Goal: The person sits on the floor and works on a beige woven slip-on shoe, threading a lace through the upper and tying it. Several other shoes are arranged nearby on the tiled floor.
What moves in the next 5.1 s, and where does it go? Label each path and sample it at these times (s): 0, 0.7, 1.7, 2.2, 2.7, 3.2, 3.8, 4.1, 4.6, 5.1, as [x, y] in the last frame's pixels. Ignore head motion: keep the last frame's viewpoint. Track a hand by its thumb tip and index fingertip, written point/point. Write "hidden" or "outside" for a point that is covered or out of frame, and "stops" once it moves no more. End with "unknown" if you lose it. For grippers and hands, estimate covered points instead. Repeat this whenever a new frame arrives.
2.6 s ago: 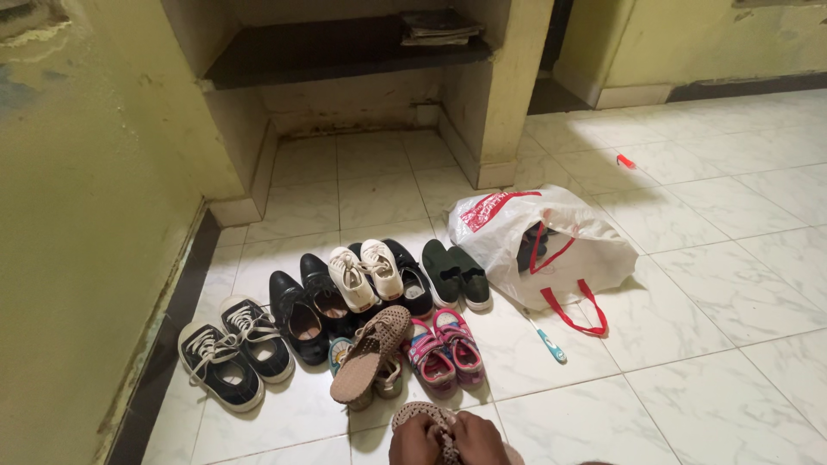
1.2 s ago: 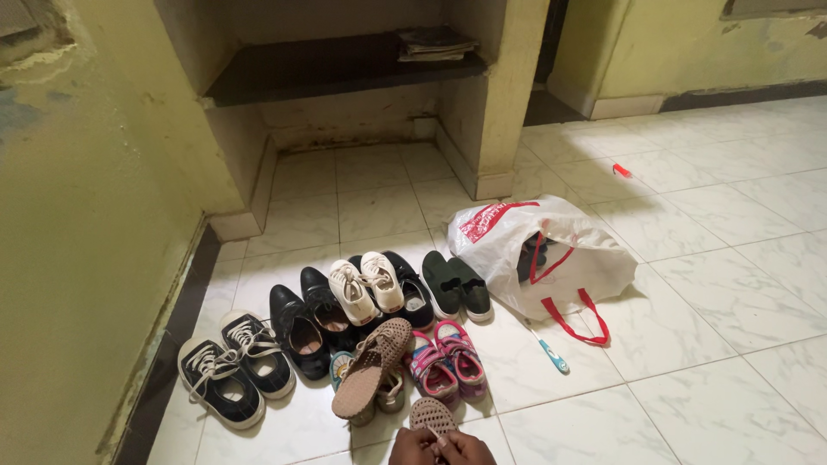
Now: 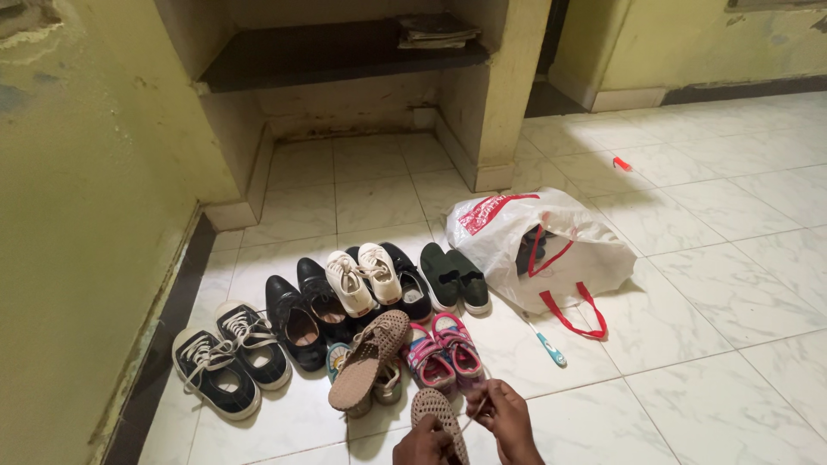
beige woven slip-on shoe with lace: [438, 424] [414, 361] [383, 328] [387, 328] [385, 332] [384, 335] [400, 343] [411, 356] [424, 369] [424, 374]
left hand: [450, 451]/[449, 444] [405, 360]/[406, 352] [385, 336]/[387, 335] [376, 339]/[382, 333] [384, 349]/[387, 349] [391, 342]/[393, 346] [401, 350]/[399, 348] [402, 352]/[400, 353] [413, 365]/[408, 362] [412, 379]/[412, 368]
right hand: [493, 381]/[478, 392] [466, 391]/[457, 389] [398, 346]/[400, 336] [392, 348]/[393, 342] [396, 348]/[396, 340] [388, 355]/[391, 342] [410, 350]/[408, 362] [422, 358]/[425, 367] [453, 371]/[444, 389] [443, 372]/[439, 376]

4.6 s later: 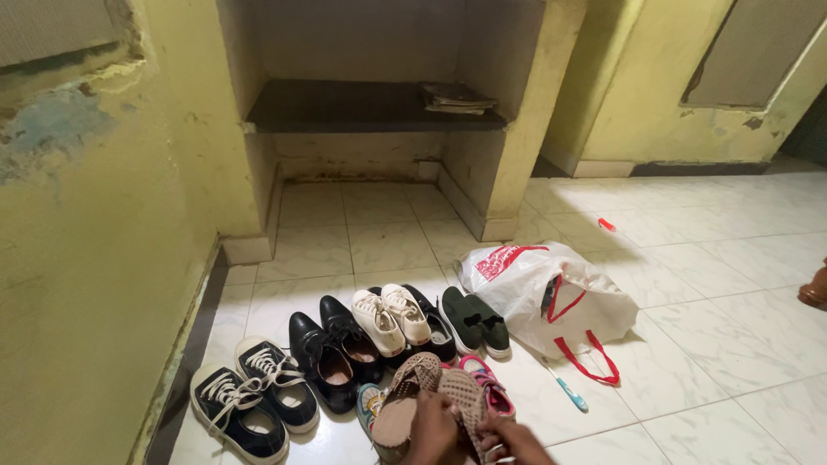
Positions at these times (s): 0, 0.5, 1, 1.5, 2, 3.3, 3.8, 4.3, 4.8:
beige woven slip-on shoe with lace: [465, 411] [468, 416] [480, 454] [474, 450] [471, 428] [467, 438] [469, 438] [467, 433] [466, 432]
left hand: [457, 406]/[451, 404] [458, 420]/[458, 410] [462, 444]/[458, 437] [456, 443]/[447, 436] [476, 436]/[479, 406] [459, 431]/[454, 434] [465, 415]/[467, 420] [455, 427]/[450, 427] [454, 454]/[448, 447]
right hand: [492, 413]/[483, 433] [486, 414]/[481, 418] [504, 427]/[495, 424] [506, 432]/[496, 427] [501, 435]/[488, 434] [497, 430]/[485, 429] [498, 430]/[487, 430] [497, 430]/[485, 429] [497, 424]/[486, 424]

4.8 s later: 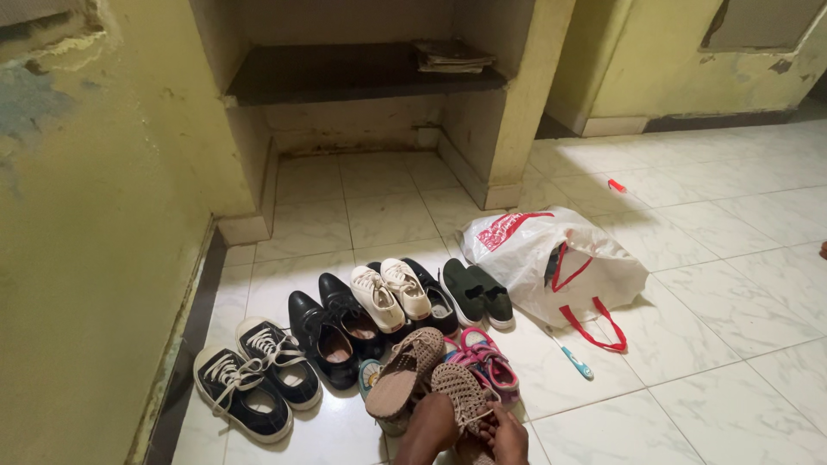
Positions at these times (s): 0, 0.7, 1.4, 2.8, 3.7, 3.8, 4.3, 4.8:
left hand: [451, 428]/[445, 420] [448, 421]/[441, 415] [460, 412]/[462, 421] [468, 414]/[473, 413] [462, 414]/[454, 411] [462, 412]/[457, 408] [459, 408]/[459, 403] [463, 411]/[457, 413]
right hand: [495, 395]/[484, 396] [506, 394]/[493, 396] [476, 432]/[476, 425] [485, 394]/[481, 402] [466, 418]/[467, 415] [467, 418]/[466, 415] [467, 419]/[470, 415] [473, 423]/[472, 414]

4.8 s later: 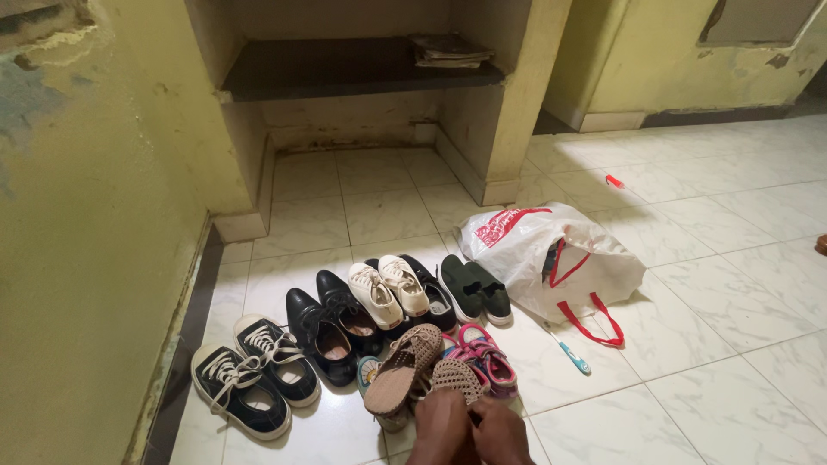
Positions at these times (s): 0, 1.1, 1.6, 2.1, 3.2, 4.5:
left hand: [462, 408]/[457, 410] [456, 415]/[452, 415] [458, 416]/[449, 417] [450, 417]/[447, 413] [460, 418]/[450, 416] [453, 416]/[439, 391]

